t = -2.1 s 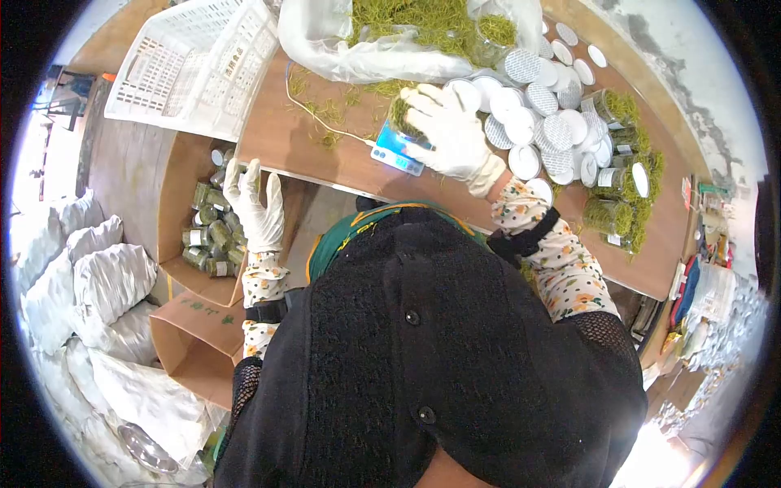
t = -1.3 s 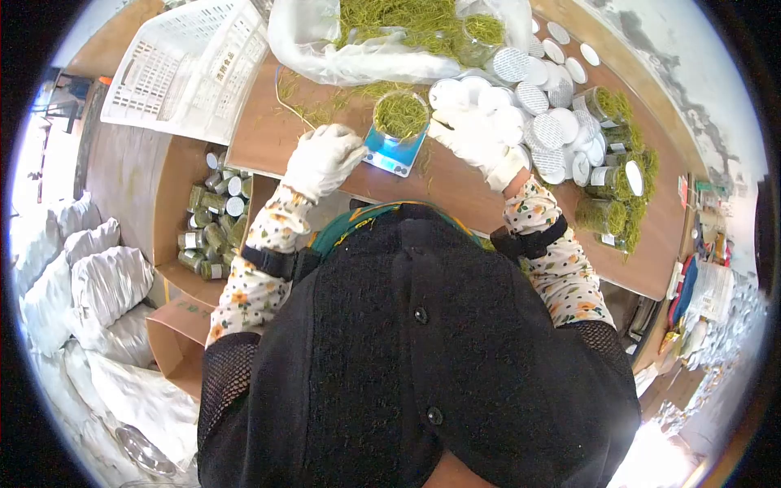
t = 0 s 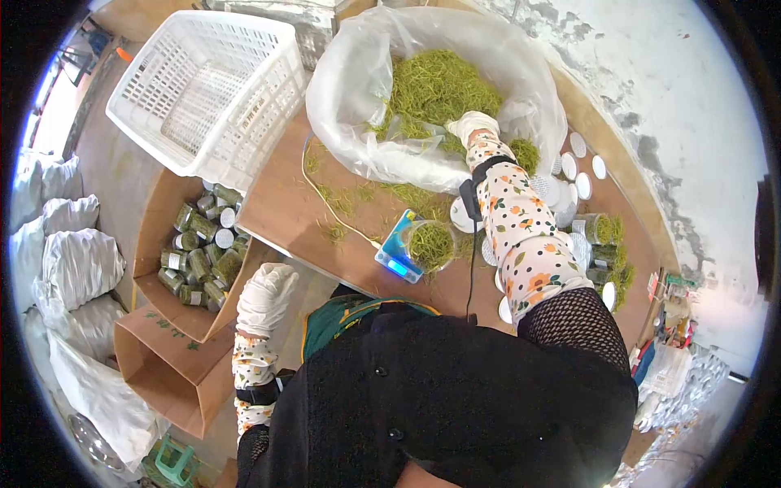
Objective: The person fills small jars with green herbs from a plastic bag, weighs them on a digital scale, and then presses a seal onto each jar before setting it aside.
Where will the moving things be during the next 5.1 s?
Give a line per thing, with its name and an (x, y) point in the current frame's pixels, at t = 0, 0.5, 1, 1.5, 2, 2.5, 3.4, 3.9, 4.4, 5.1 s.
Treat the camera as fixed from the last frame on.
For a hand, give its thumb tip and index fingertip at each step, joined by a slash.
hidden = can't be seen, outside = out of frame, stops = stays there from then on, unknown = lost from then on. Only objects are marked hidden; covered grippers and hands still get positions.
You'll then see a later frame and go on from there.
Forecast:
left hand: (292, 280)/(289, 273) (302, 282)/(298, 276) (304, 287)/(300, 281) (298, 290)/(295, 284) (303, 288)/(299, 283) (317, 285)/(314, 278) (354, 280)/(353, 272) unknown
right hand: (449, 124)/(465, 126) (458, 130)/(467, 127) (443, 117)/(446, 114) (434, 122)/(439, 120) (464, 89)/(467, 83) (488, 98)/(493, 93) (436, 237)/(436, 216) (424, 241)/(424, 238) (457, 203)/(454, 189) (456, 122)/(455, 120)

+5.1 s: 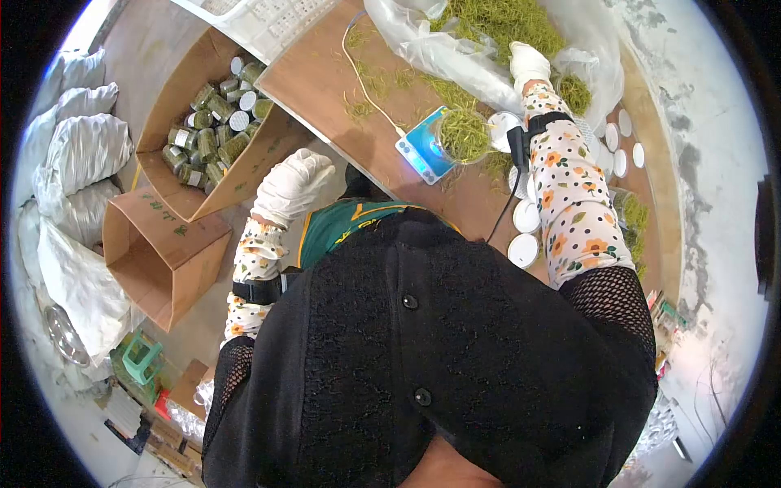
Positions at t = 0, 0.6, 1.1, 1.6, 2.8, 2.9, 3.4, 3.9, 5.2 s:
round white lid with seal: hidden hidden hidden hidden (554, 203) (554, 203) (541, 187) (550, 182) (534, 160)
left hand: (326, 174)/(324, 166) (339, 167)/(341, 157) (378, 163)/(374, 123) (468, 179)/(484, 101) (493, 184)/(507, 149) (494, 180)/(499, 153) (490, 156)/(495, 149) (497, 192)/(498, 159) (418, 123)/(410, 89)
right hand: (514, 51)/(513, 49) (533, 40)/(535, 34) (534, 94)/(522, 82) (471, 159)/(467, 139) (581, 181)/(577, 169) (576, 184)/(572, 174) (531, 197)/(553, 169) (540, 192)/(563, 172) (552, 169)/(542, 148)

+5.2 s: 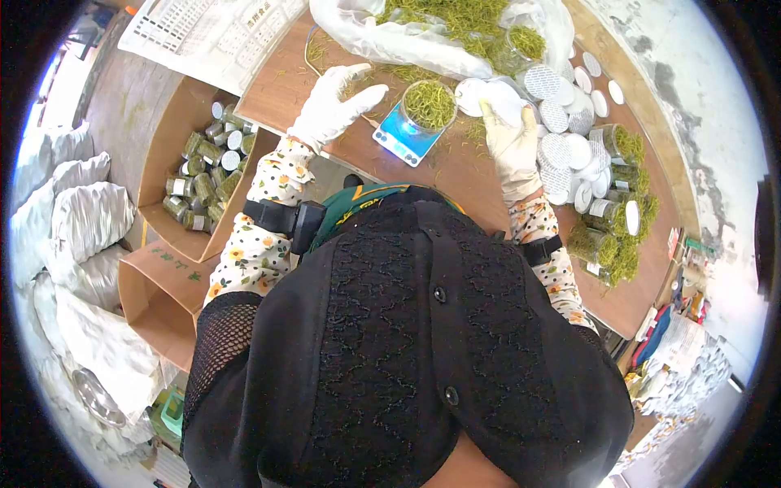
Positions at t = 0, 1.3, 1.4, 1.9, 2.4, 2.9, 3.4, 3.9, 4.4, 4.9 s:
round white lid with seal: (503, 107) (487, 164) (487, 164) (487, 164) (487, 164) (487, 164) (487, 164) (486, 166) (484, 161) (502, 138)
left hand: (377, 93)/(365, 71) (310, 86)/(312, 76) (307, 93)/(307, 83) (384, 114)/(372, 72) (439, 143)/(430, 64) (448, 130)/(437, 55) (448, 119)/(459, 95) (439, 109)/(452, 103) (450, 121)/(452, 103) (432, 53)/(440, 21)
right hand: (522, 109)/(508, 95) (468, 40)/(471, 42) (466, 35)/(469, 39) (483, 35)/(479, 34) (434, 102)/(433, 98) (435, 102)/(431, 88) (511, 118)/(507, 108) (487, 176)/(490, 145) (483, 170)/(484, 142) (501, 145)/(502, 117)

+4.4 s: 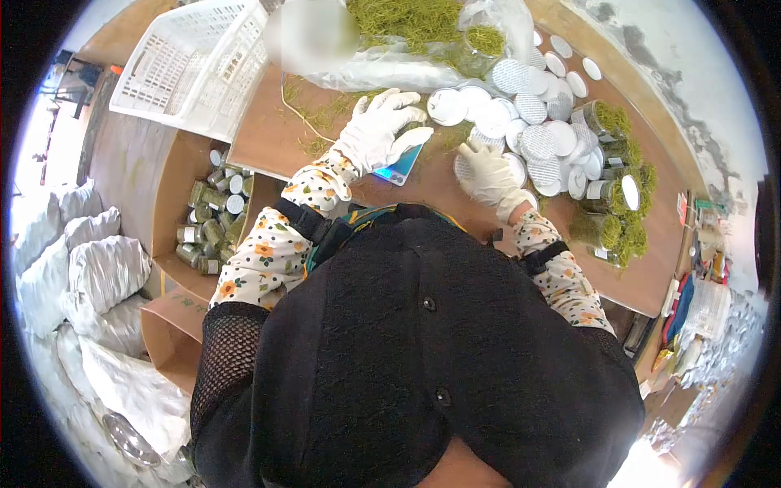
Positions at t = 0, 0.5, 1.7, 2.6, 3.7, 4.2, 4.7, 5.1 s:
clear jar of green herbs: (405, 129) (405, 129) (398, 127) (381, 121) (302, 96) hidden hidden hidden
round white lid with seal: (467, 167) (478, 141) (408, 96) (403, 103) hidden hidden hidden hidden
round white lid: (630, 193) (630, 193) (630, 193) (630, 193) (630, 193) (630, 193) (598, 138) (577, 103)
left hand: (418, 135)/(419, 118) (383, 75)/(385, 42) (403, 161)/(380, 106) (371, 135)/(362, 102) (290, 107)/(257, 85) (220, 126)/(191, 121) (267, 76)/(244, 52) (255, 99)/(229, 77)
right hand: (467, 176)/(463, 149) (476, 148)/(475, 120) (414, 109)/(405, 88) (395, 120)/(380, 90) (344, 66)/(335, 57) (520, 115)/(525, 110) (600, 141)/(609, 143) (578, 110)/(579, 112)

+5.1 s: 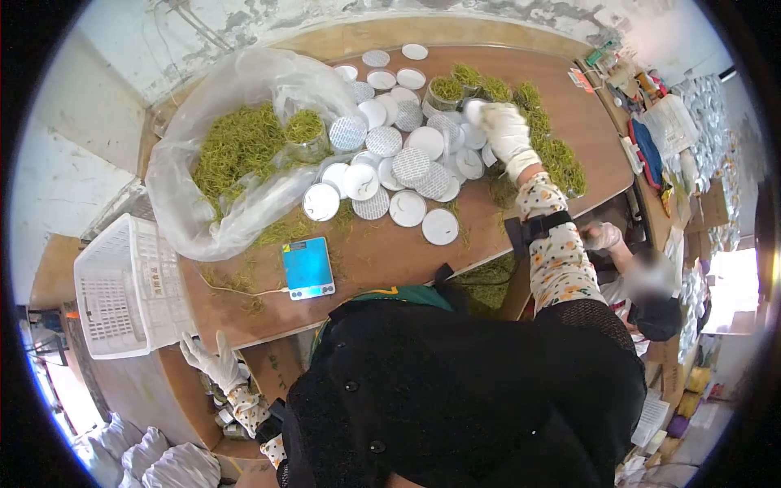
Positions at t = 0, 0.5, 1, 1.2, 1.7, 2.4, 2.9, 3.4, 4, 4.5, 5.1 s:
clear jar of green herbs: (443, 96) (441, 97) (440, 79) (387, 81) (285, 255) stops
left hand: (217, 334)/(181, 330) (233, 332)/(197, 325) (229, 343)/(190, 337) (231, 338)/(192, 333) (236, 344)/(198, 344) (241, 358)/(205, 358) (243, 364)/(210, 366) (242, 351)/(208, 353) (256, 321)/(214, 310) (276, 301)/(222, 279) (305, 267)/(247, 238)
right hand: (484, 123)/(486, 122) (435, 92)/(453, 75) (429, 71)/(443, 62) (389, 79)/(391, 55) (301, 271)/(275, 254) (249, 155)/(255, 139) (255, 144)/(256, 133) (240, 124)/(240, 116) (229, 131)/(229, 124) (231, 153)/(229, 149) (286, 254)/(282, 253)

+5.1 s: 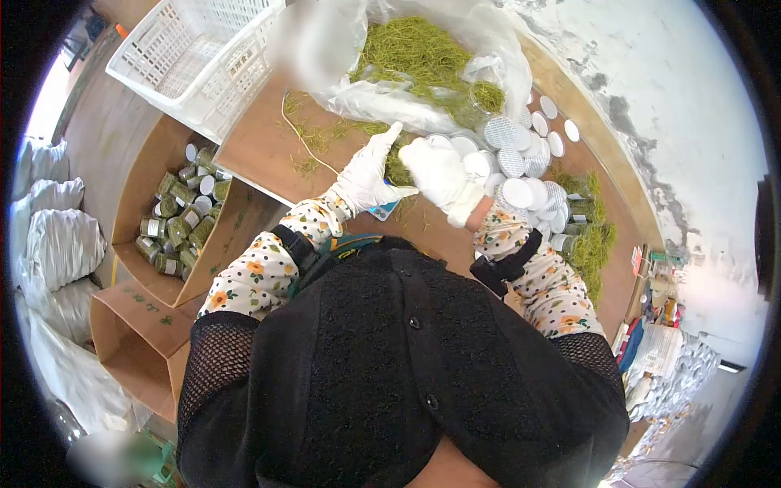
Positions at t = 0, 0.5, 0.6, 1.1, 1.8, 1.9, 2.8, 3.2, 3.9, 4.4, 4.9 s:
round white lid with seal: hidden hidden hidden hidden (480, 147) (484, 140) (490, 165) (494, 164) (492, 167) stops
left hand: (410, 190)/(398, 122) (412, 192)/(396, 124) (412, 193)/(396, 126) (410, 165)/(390, 97) (311, 148)/(272, 112) (315, 150)/(275, 114) (420, 164)/(420, 148) (426, 157)/(429, 147) (436, 69)/(436, 62) (440, 117)/(438, 107) (436, 108)/(443, 95)
right hand: (409, 166)/(408, 162) (396, 176)/(398, 172) (401, 171)/(401, 166) (476, 166)/(478, 144) (491, 136)/(483, 130) (499, 137)/(491, 130) (487, 168)/(491, 163) (489, 172)/(493, 167) (489, 176)/(491, 172) (492, 175)/(486, 166) (493, 170)/(480, 159)

